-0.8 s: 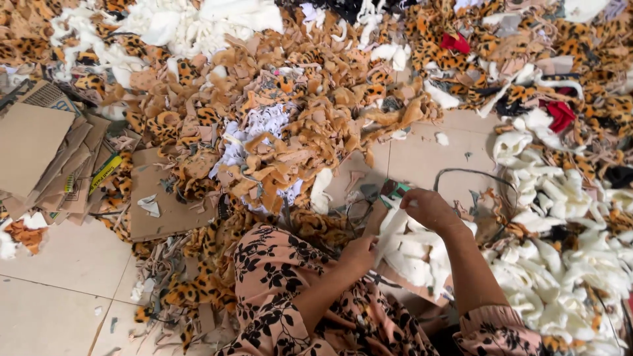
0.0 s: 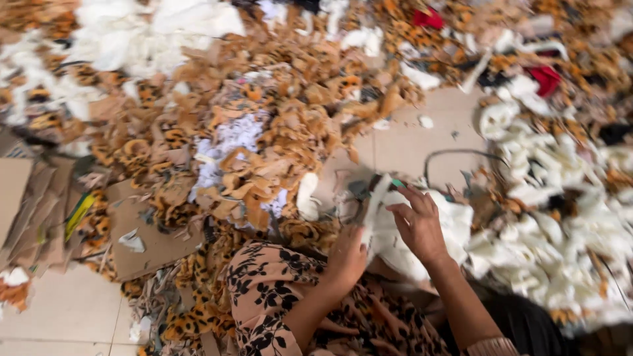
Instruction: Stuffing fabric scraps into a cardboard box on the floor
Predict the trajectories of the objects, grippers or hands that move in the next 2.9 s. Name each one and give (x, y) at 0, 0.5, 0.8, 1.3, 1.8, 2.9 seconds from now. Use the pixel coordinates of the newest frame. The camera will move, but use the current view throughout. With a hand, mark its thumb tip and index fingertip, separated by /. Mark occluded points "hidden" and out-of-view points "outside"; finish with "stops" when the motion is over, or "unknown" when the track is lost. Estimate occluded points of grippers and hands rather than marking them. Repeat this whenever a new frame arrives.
wide white fabric scrap: hidden (481, 242) (498, 242) (526, 281) (445, 259) (404, 256)
left hand: (364, 244)/(364, 227) (471, 271)/(477, 251) (482, 260)/(491, 237) (516, 289)/(527, 283) (426, 302)/(437, 297) (365, 249)/(373, 239)
right hand: (397, 212)/(390, 209) (489, 254)/(490, 263) (479, 250)/(481, 252) (546, 284)/(506, 280) (464, 242)/(465, 232) (431, 272)/(431, 264)

